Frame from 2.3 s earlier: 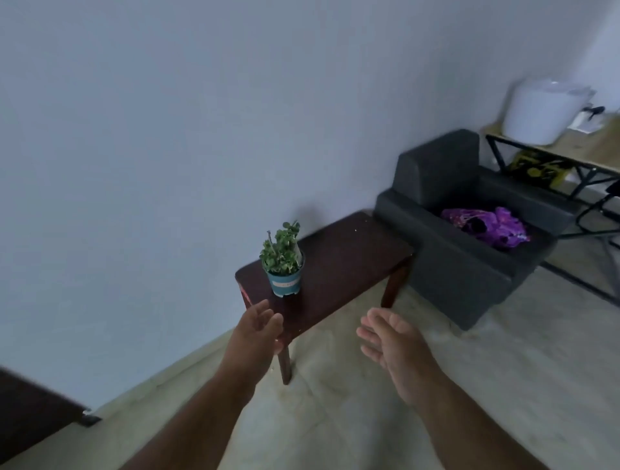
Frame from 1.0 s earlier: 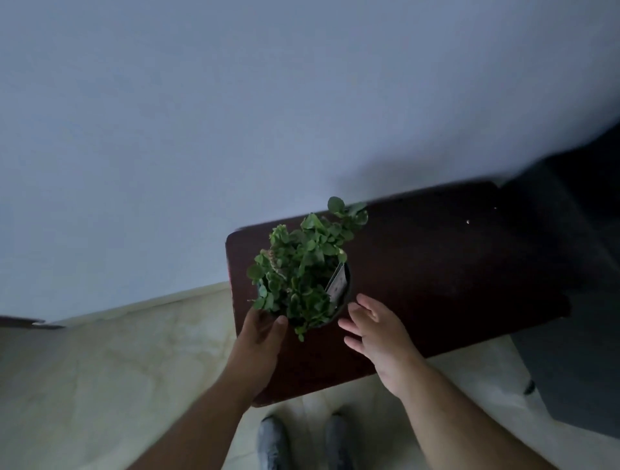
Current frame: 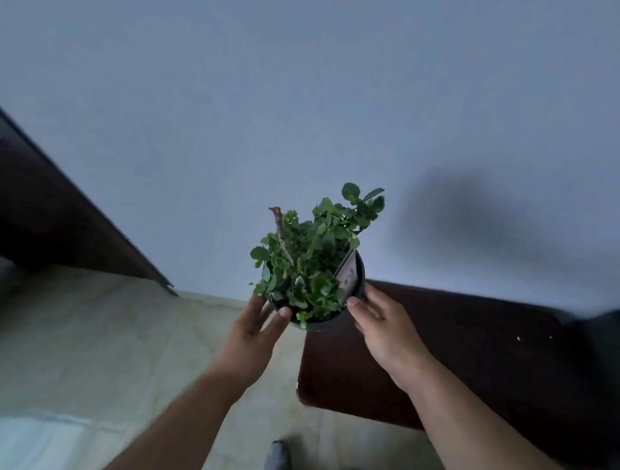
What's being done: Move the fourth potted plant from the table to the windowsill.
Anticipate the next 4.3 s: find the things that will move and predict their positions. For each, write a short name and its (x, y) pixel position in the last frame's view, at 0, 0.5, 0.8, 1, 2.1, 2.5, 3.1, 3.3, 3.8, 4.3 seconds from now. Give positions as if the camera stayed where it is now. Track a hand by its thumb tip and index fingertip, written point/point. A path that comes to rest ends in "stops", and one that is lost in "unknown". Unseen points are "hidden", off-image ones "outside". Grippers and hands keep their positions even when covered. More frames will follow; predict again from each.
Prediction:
leafy plant in teal pot: (314, 274) outside outside outside outside outside outside outside outside outside
left hand: (285, 308)/(281, 285) outside outside unknown
right hand: (347, 300)/(337, 280) outside outside outside outside outside outside outside outside outside

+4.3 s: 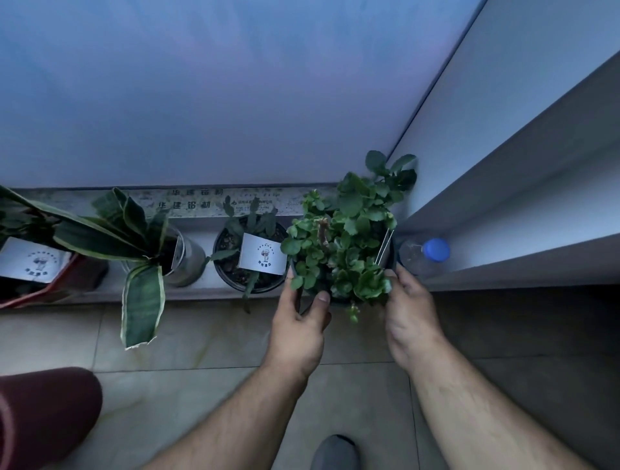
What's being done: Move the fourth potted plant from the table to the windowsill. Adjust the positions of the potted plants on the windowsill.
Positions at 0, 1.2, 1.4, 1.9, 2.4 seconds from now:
leafy plant in teal pot: (343, 250) (340, 242) stops
small cactus in dark round pot: (252, 254) (250, 254) (237, 251) stops
left hand: (323, 295)/(306, 269) (227, 269)/(226, 277) (215, 267)/(215, 275) (193, 316)/(192, 311) (32, 360)/(27, 336)
right hand: (379, 272)/(369, 260) (370, 285)/(359, 265) (368, 284)/(358, 263) (339, 332)/(331, 340) (153, 302)/(142, 316)

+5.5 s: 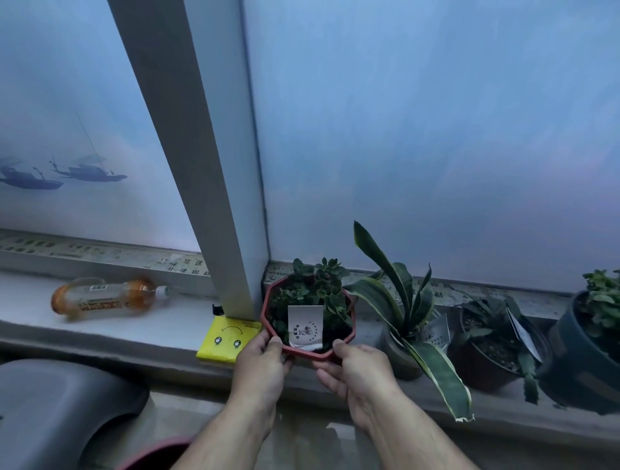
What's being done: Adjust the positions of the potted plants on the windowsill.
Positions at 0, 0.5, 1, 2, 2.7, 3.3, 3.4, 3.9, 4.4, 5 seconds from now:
left hand: (278, 339)/(294, 324) (318, 339)/(315, 321) (398, 365)/(383, 341) (414, 369)/(395, 363) (402, 339)/(399, 366) (496, 425)/(468, 384) (504, 373)/(485, 334) (519, 372)/(492, 334) (573, 394)/(542, 358) (530, 386)/(503, 368)
right hand: (332, 342)/(329, 348) (350, 344)/(350, 360) (456, 337)/(456, 360) (449, 333)/(433, 353) (443, 338)/(433, 357) (470, 371)/(453, 383) (511, 382)/(491, 395) outside (595, 391)/(582, 391) (588, 387)/(586, 401)

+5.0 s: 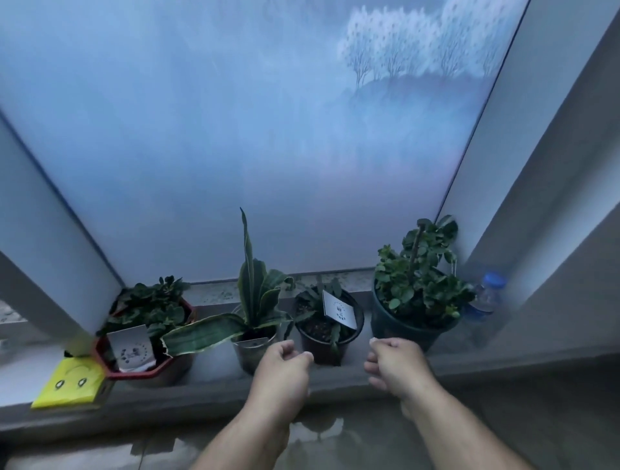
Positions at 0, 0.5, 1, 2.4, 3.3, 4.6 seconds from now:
left hand: (311, 353)/(300, 343) (319, 348)/(312, 344) (311, 333)/(317, 328) (317, 350)/(327, 330) (323, 354)/(326, 345) (400, 334)/(385, 299)
right hand: (371, 341)/(367, 353) (359, 329)/(353, 338) (346, 343)/(340, 351) (355, 340)/(352, 342) (358, 339)/(354, 340) (447, 326)/(442, 329)

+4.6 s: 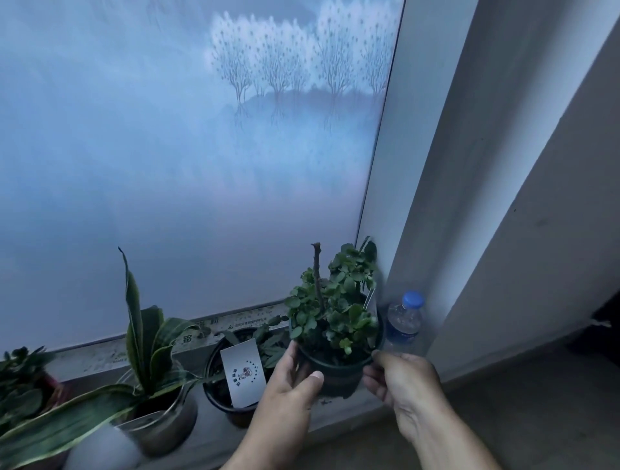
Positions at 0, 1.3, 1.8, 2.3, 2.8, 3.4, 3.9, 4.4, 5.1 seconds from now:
leafy plant in teal pot: (336, 328) (333, 329) (337, 331) (191, 408) stops
left hand: (319, 379)/(304, 336) (322, 389)/(318, 345) (329, 399)/(321, 349) (308, 383)/(294, 344) outside outside outside outside outside
right hand: (373, 357)/(369, 361) (365, 352)/(359, 356) (368, 352)/(367, 355) (375, 336)/(379, 348) (116, 398)/(118, 405) outside outside outside outside

